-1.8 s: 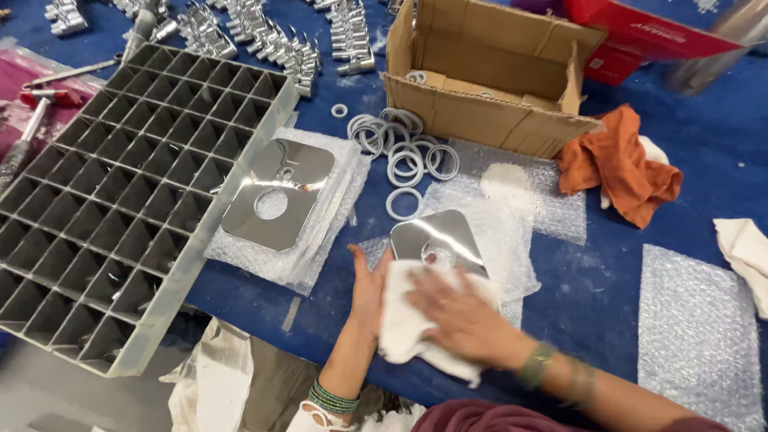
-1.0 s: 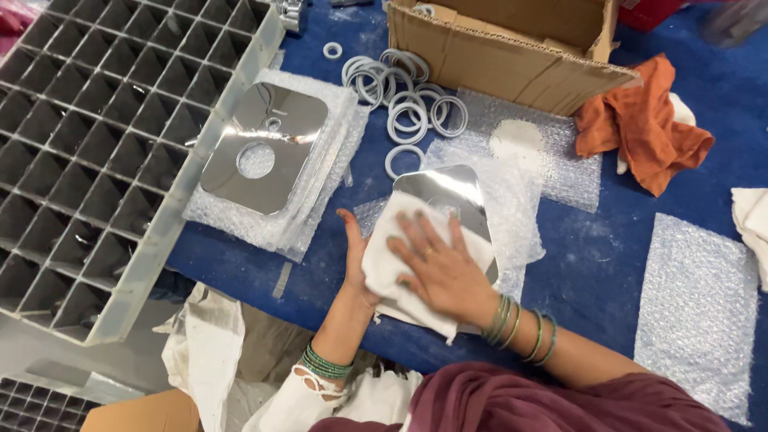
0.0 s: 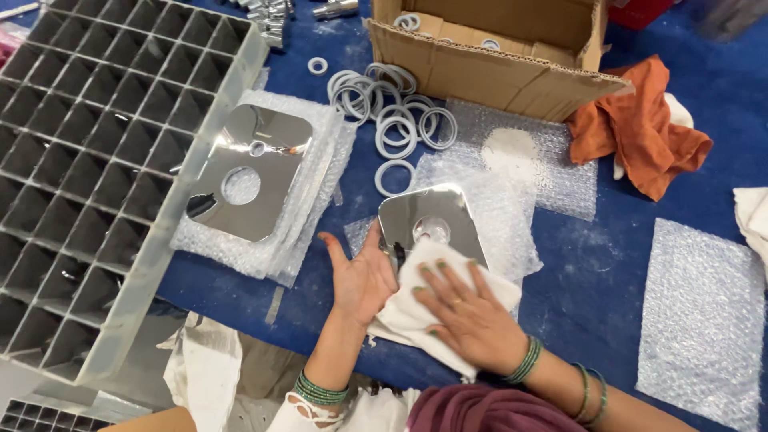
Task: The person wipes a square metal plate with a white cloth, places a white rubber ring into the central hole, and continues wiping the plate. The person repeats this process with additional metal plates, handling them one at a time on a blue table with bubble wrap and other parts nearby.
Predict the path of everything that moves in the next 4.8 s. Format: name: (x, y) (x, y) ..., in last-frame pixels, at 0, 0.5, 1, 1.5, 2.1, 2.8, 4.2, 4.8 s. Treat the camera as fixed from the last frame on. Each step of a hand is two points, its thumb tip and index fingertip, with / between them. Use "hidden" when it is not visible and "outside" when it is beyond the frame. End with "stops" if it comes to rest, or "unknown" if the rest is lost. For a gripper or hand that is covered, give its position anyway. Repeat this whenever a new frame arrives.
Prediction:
square chrome plate with holes: (432, 244) (439, 252) (432, 267) (435, 254) (441, 256) (472, 242) (746, 327) (713, 322)
white wiping cloth: (446, 302) (526, 252) (405, 230) (474, 329) (567, 254) (538, 273) (509, 243) (530, 282)
left hand: (318, 232)/(397, 210) (327, 228)/(397, 208) (320, 233)/(385, 211) (330, 228)/(397, 209) (382, 238)/(399, 211) (395, 220)/(421, 186) (715, 256)/(742, 256) (622, 232)/(611, 166)
right hand: (429, 328)/(416, 287) (528, 265)/(527, 229) (391, 245)/(380, 205) (483, 354)/(456, 335) (611, 248)/(577, 233) (563, 264)/(538, 256) (530, 269)/(513, 259) (547, 274)/(537, 257)

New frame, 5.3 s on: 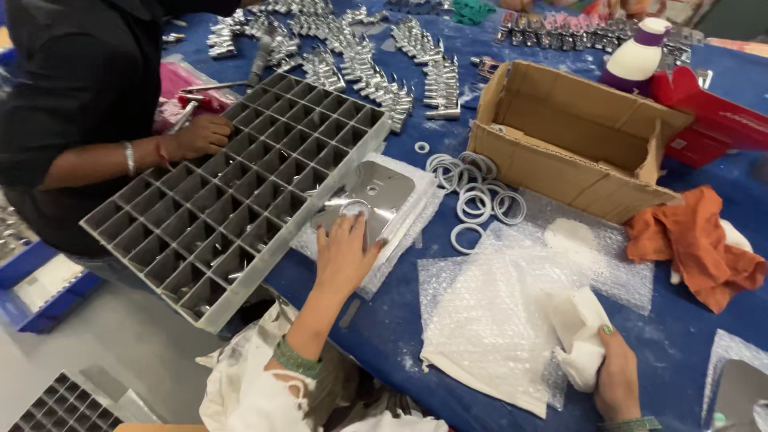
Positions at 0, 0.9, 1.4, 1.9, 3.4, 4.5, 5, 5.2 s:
square chrome plate with holes: (365, 204) (457, 280) (483, 298) (480, 302) (479, 294) (479, 304) (480, 305) (492, 306)
white wiping cloth: (581, 336) (608, 302) (650, 298) (520, 308) (490, 305) (526, 306) (534, 312) (472, 309)
left hand: (386, 245)/(363, 212) (406, 263)/(430, 267) (472, 347)/(483, 306) (450, 348)/(441, 259) (438, 346)/(436, 256) stops
right hand: (604, 330)/(584, 325) (650, 313)/(634, 288) (690, 307)/(673, 276) (542, 318)/(528, 307) (459, 323)/(463, 287) (498, 306)/(507, 274) (508, 304)/(520, 273) (453, 309)/(458, 282)

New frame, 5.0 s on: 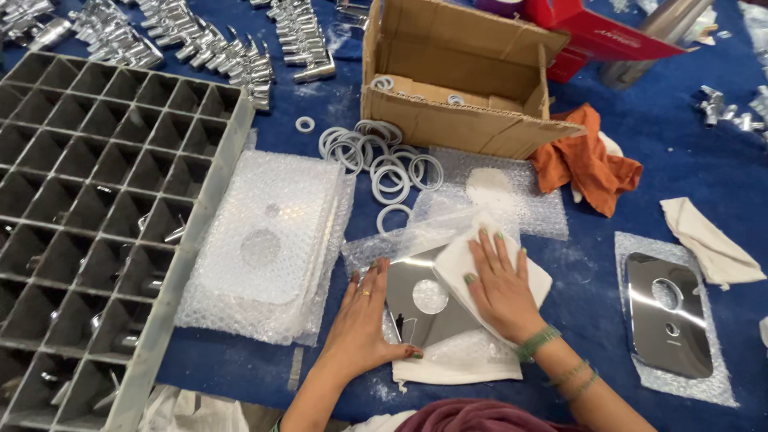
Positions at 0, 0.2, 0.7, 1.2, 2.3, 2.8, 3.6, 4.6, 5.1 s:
square chrome plate with holes: (442, 294) (452, 290) (443, 297) (436, 294) (449, 290) (439, 281) (452, 303) (453, 323) (442, 324)
white wiping cloth: (490, 276) (428, 293) (440, 269) (485, 279) (409, 325) (408, 293) (499, 288) (509, 294) (476, 309)
left hand: (417, 357)/(378, 259) (412, 354)/(376, 260) (413, 354)/(374, 257) (413, 355)/(382, 260) (361, 293)/(370, 247) (344, 242)/(371, 239) (389, 301)/(394, 270) (418, 342)/(418, 322) (417, 346)/(418, 323)
right hand: (462, 276)/(464, 239) (409, 301)/(403, 268) (423, 282)/(421, 244) (452, 289)/(462, 247) (400, 367)/(378, 340) (386, 316)/(373, 285) (504, 278)/(500, 250) (500, 314)/(489, 284) (474, 322)/(460, 288)

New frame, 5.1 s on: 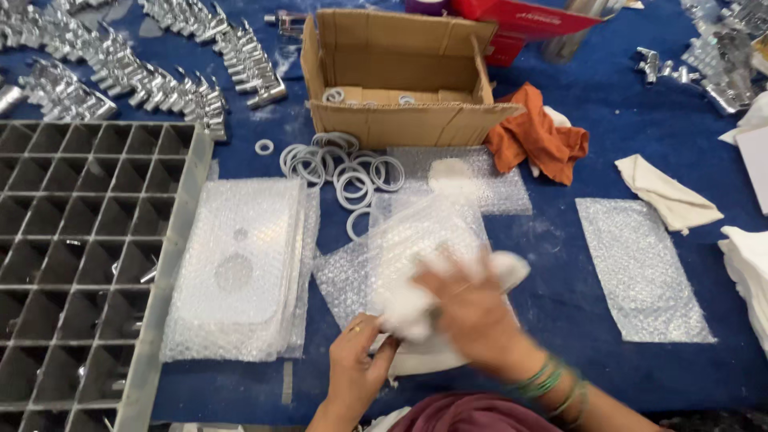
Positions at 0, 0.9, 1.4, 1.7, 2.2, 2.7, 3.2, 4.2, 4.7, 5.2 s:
square chrome plate with holes: (414, 314) (448, 309) (452, 305) (441, 286) (451, 287) (440, 303) (449, 279) (436, 268) (433, 261) (433, 317)
white wiping cloth: (442, 294) (468, 189) (554, 190) (573, 226) (442, 294) (468, 261) (439, 277) (447, 253) (480, 207) (441, 317)
left hand: (395, 340)/(391, 317) (396, 346)/(397, 324) (395, 343)/(395, 326) (406, 331)/(399, 317) (417, 337)/(412, 316) (415, 333)/(410, 314) (412, 335)/(403, 308) (406, 325)/(398, 304) (417, 311)/(399, 286) (424, 341)/(427, 322)
right hand: (443, 307)/(423, 278) (485, 196)/(483, 182) (584, 180)/(560, 164) (599, 229)/(569, 220) (457, 311)/(448, 294) (456, 294)/(454, 274) (453, 292)/(448, 275) (438, 284)/(433, 262) (495, 216)/(490, 192) (442, 331)/(425, 328)

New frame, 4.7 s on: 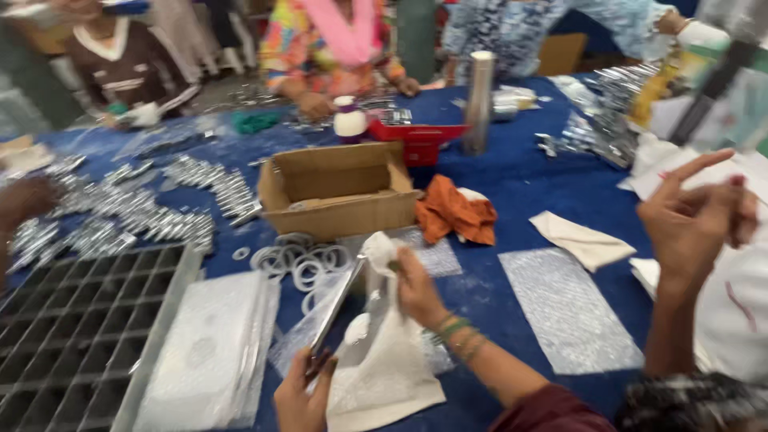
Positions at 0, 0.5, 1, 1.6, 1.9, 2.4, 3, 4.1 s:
square chrome plate with holes: (346, 312) (341, 355) (341, 355) (339, 332) (341, 340) (362, 338) (332, 353) (364, 351)
white wiping cloth: (384, 266) (332, 346) (332, 340) (383, 300) (384, 308) (379, 305) (374, 311) (394, 302)
left hand: (335, 356)/(319, 336) (336, 377)/(335, 360) (334, 376)/(334, 359) (326, 374)/(320, 361) (338, 366)/(331, 347) (365, 355)/(358, 334) (316, 389)/(309, 377) (337, 394)/(334, 372)
right hand: (397, 272)/(389, 254) (339, 360)/(315, 353) (338, 355)/(312, 346) (390, 310)/(375, 293) (395, 300)/(378, 286) (376, 289)/(360, 280) (382, 296)/(373, 291) (410, 293)/(391, 296)

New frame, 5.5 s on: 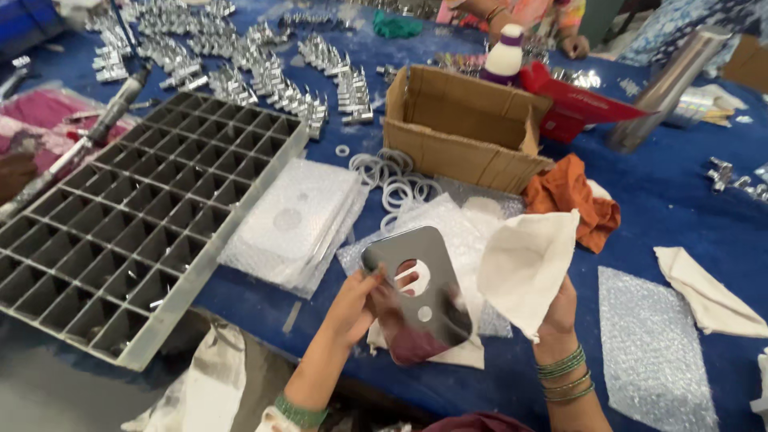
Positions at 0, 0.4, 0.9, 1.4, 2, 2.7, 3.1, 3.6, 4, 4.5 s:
square chrome plate with holes: (416, 294) (414, 284) (409, 281) (408, 266) (398, 277) (399, 271) (409, 238) (436, 242) (403, 261) (398, 260)
white wiping cloth: (528, 266) (432, 259) (422, 242) (403, 308) (420, 297) (417, 264) (417, 289) (486, 278) (458, 297) (461, 296)
left hand: (380, 271)/(394, 262) (368, 236)/(400, 239) (349, 229)/(396, 234) (343, 233)/(397, 236) (338, 232)/(388, 227) (339, 227)/(388, 223) (368, 217)/(416, 215) (366, 245)/(414, 248) (371, 240)/(419, 241) (352, 230)/(416, 241)
right hand: (551, 258)/(522, 235) (438, 262)/(439, 234) (407, 248)/(414, 221) (387, 326)/(379, 293) (413, 310)/(414, 277) (400, 289)/(411, 252) (420, 315)/(436, 273) (496, 266)/(473, 252) (461, 284)/(465, 270) (475, 268)/(478, 255)

